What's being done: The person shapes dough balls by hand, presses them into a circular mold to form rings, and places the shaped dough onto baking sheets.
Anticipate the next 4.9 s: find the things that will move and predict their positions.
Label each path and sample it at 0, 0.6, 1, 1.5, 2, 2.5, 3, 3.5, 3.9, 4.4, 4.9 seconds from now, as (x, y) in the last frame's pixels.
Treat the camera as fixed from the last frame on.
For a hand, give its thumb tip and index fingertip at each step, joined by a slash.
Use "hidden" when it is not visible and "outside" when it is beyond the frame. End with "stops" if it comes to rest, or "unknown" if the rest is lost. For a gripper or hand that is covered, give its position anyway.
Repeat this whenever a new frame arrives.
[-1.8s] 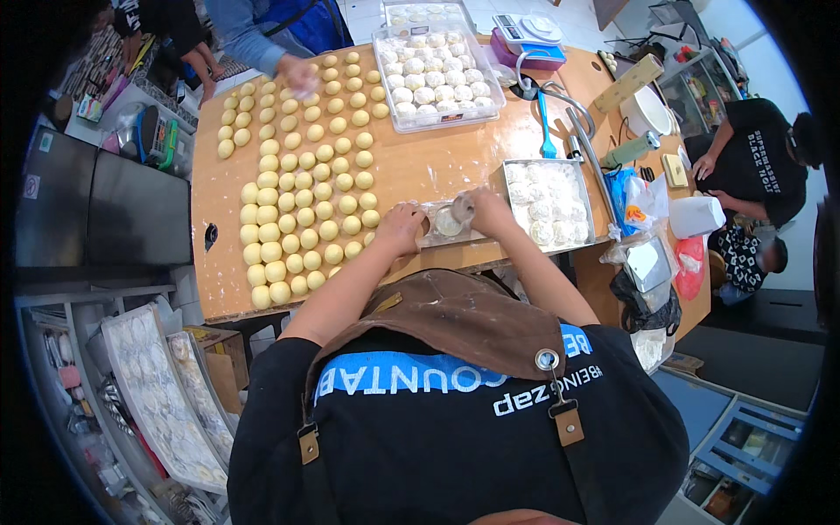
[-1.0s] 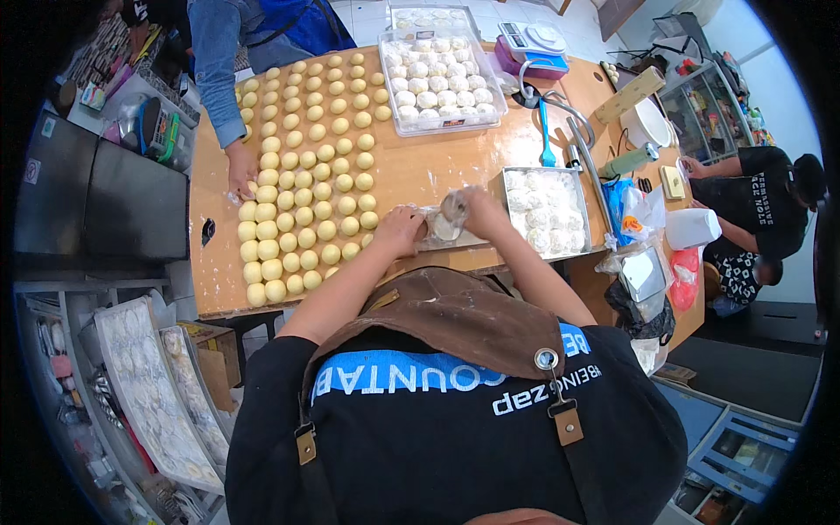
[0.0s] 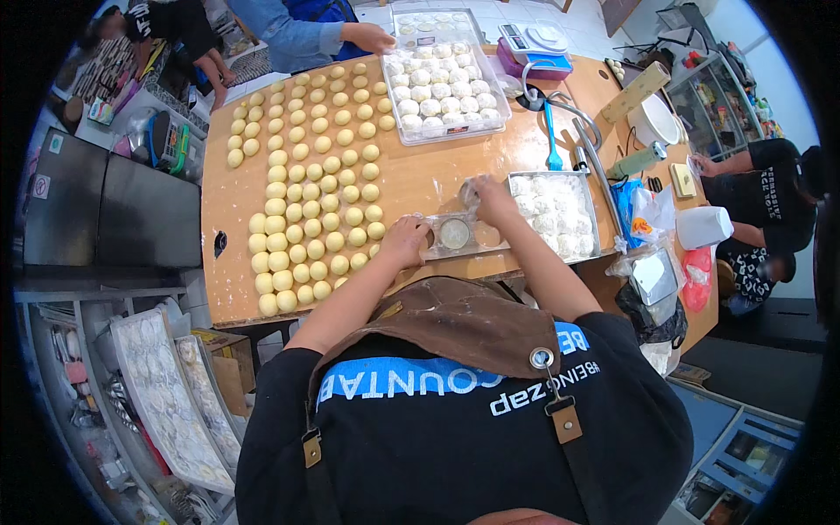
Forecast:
clear three-hole mold plate: (454, 234) (455, 234) (456, 234) (458, 232) (454, 219) (360, 209) (416, 225) (460, 239) stops
floured dough piece: (454, 234) (452, 234) (452, 234) (450, 233) (452, 232) (450, 235) (498, 224) (530, 214) (522, 205) (504, 210) (502, 214)
left hand: (420, 261)/(427, 226) (420, 264)/(428, 223) (422, 263)/(428, 226) (424, 260)/(431, 225) (423, 257)/(424, 217) (360, 270)/(335, 239) (397, 269)/(390, 232) (459, 261)/(454, 216) (512, 210)/(508, 196) (489, 213)/(475, 198) (471, 195)/(479, 193)
right hand: (476, 207)/(467, 191) (470, 241)/(461, 231) (469, 241)/(461, 230) (462, 236)/(458, 227) (533, 196)/(530, 192) (464, 226)/(457, 219) (504, 228)/(504, 216) (527, 214)/(525, 194) (511, 212)/(522, 195) (497, 216)/(511, 199) (500, 211)/(512, 184)

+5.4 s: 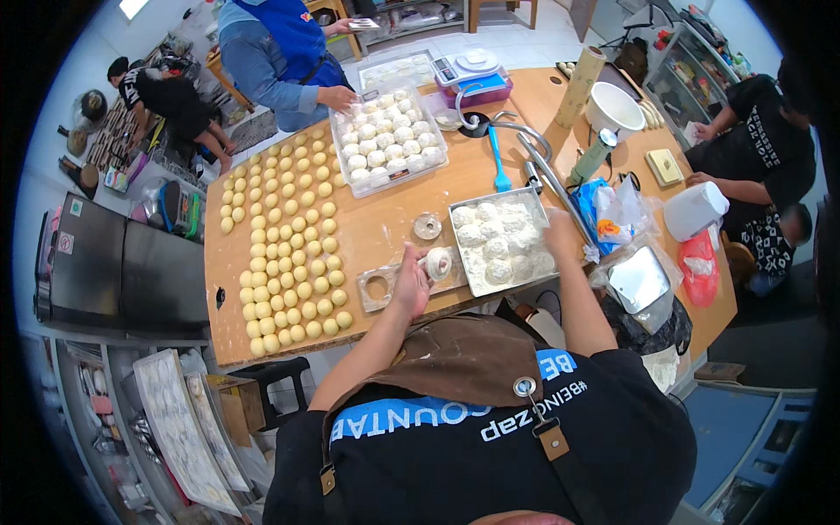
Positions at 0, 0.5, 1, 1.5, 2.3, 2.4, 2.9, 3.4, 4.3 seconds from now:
floured dough piece: (437, 262) (424, 272) (425, 271) (425, 273) (425, 276) (426, 274) (430, 273) (437, 261) (436, 259)
long metal rolling pin: (556, 192) (558, 183) (506, 182) (436, 236) (531, 190) (557, 195) (568, 208) (563, 218) (563, 218)
left hand: (407, 242)/(436, 248) (432, 267)/(422, 261) (433, 264)/(426, 259) (410, 261)/(422, 260) (402, 265)/(419, 264) (404, 264)/(420, 263) (410, 261)/(424, 261) (408, 241)/(432, 240) (413, 242)/(428, 244)
right hand: (545, 226)/(549, 214) (576, 224)/(581, 221) (515, 257)/(518, 255) (483, 287)/(483, 279) (544, 247)/(553, 243) (560, 248)/(571, 244) (572, 249)/(584, 244) (443, 262)/(442, 240) (437, 260)/(436, 243)

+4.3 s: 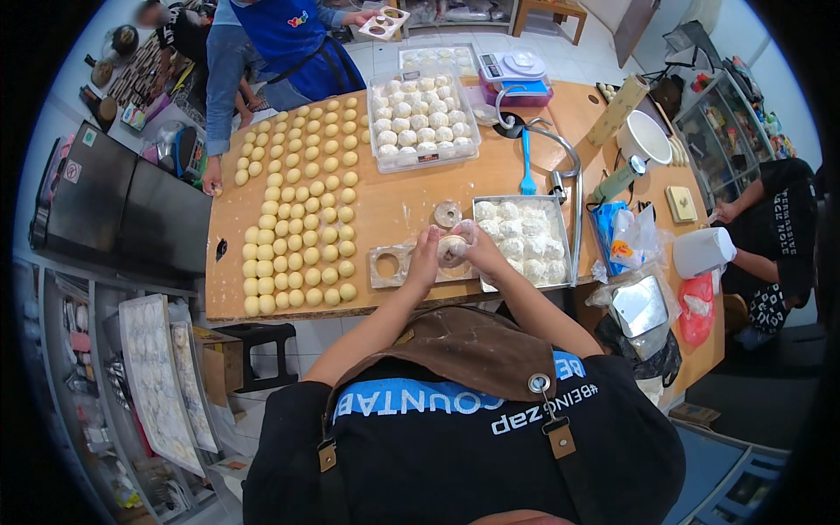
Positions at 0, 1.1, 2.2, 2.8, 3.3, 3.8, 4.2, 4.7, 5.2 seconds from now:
floured dough piece: (451, 248) (443, 237) (442, 237) (444, 231) (449, 231) (365, 261) (225, 382) (185, 448) (165, 439)
left hand: (431, 227)/(443, 232) (410, 215)/(441, 221) (420, 204)/(443, 222) (419, 201)/(445, 214) (421, 205)/(449, 213) (344, 222)/(371, 224) (225, 328)/(248, 322) (185, 431)/(192, 416) (163, 440)/(171, 425)
right hand: (450, 249)/(452, 232) (451, 208)/(443, 212) (455, 203)/(444, 211) (454, 201)/(442, 213) (459, 195)/(446, 206) (377, 201)/(370, 215) (230, 324)/(234, 324) (179, 413)/(184, 410) (157, 423)/(167, 426)

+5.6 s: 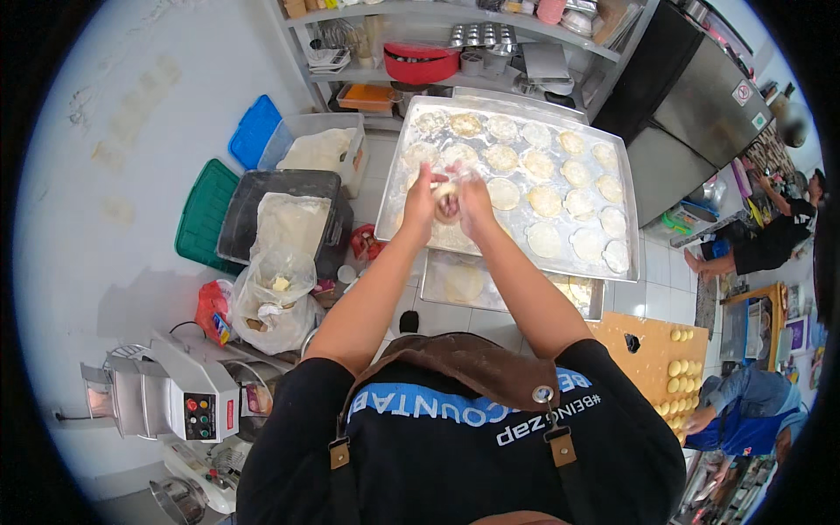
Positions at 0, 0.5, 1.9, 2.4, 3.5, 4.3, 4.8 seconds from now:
floured dough piece: (446, 201) (419, 150) (418, 151) (416, 143) (465, 241) hidden hidden
yellow dough ball: hidden hidden hidden hidden (573, 449) outside outside
left hand: (424, 163)/(447, 183) (408, 123)/(419, 143) (413, 175)/(423, 162) (418, 170)/(425, 144) (563, 304)/(585, 258) (571, 502)/(607, 506) (573, 511)/(606, 516)
right hand: (458, 163)/(449, 173) (435, 136)/(434, 140) (444, 178)/(434, 161) (453, 164)/(448, 151) (565, 439)/(589, 439) outside outside

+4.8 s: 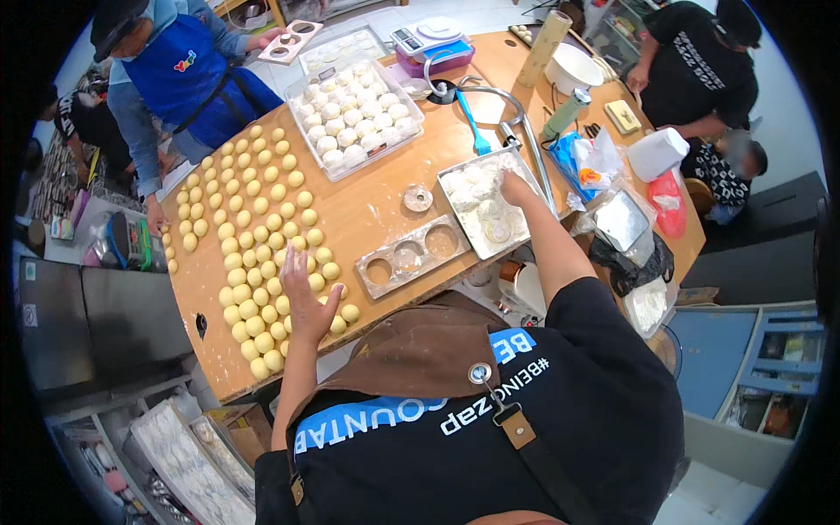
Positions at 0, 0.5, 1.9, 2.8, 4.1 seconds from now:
round clear dough press: (417, 199) (417, 199) (410, 204) (400, 251) (411, 233)
floured dough ball: (504, 184) (504, 187) (405, 252) stops
left hand: (339, 290)/(307, 253) (376, 281)/(344, 249) (396, 285)/(380, 248) stops
right hand: (499, 185)/(497, 173) (509, 192)/(500, 178) (415, 225)/(401, 211) (424, 252)/(410, 236) (420, 236)/(413, 224)

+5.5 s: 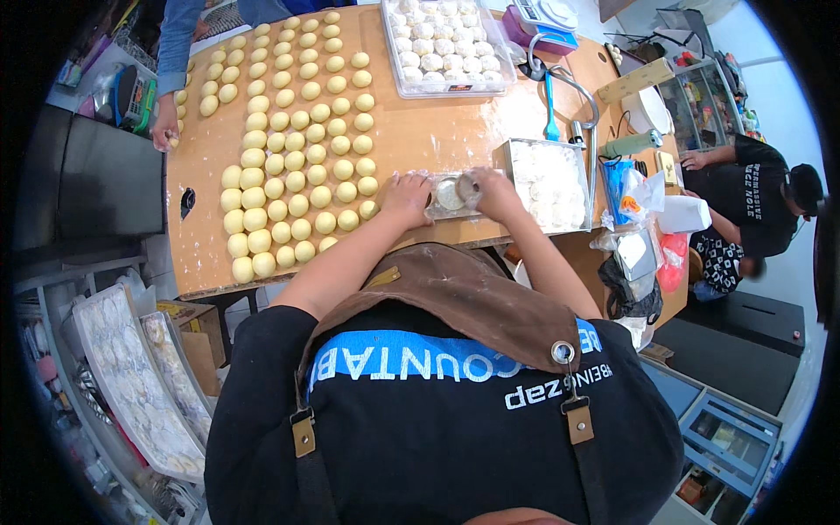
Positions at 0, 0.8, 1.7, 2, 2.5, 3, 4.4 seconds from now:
round clear dough press: (467, 188) (445, 196) (443, 195) (443, 192) (458, 191) (444, 193) (486, 149)
right hand: (472, 195)/(469, 174) (460, 204)/(449, 193) (459, 203)/(449, 192) (457, 201)/(448, 191) (466, 199)/(465, 183) (458, 205)/(450, 190) (459, 204)/(455, 191)

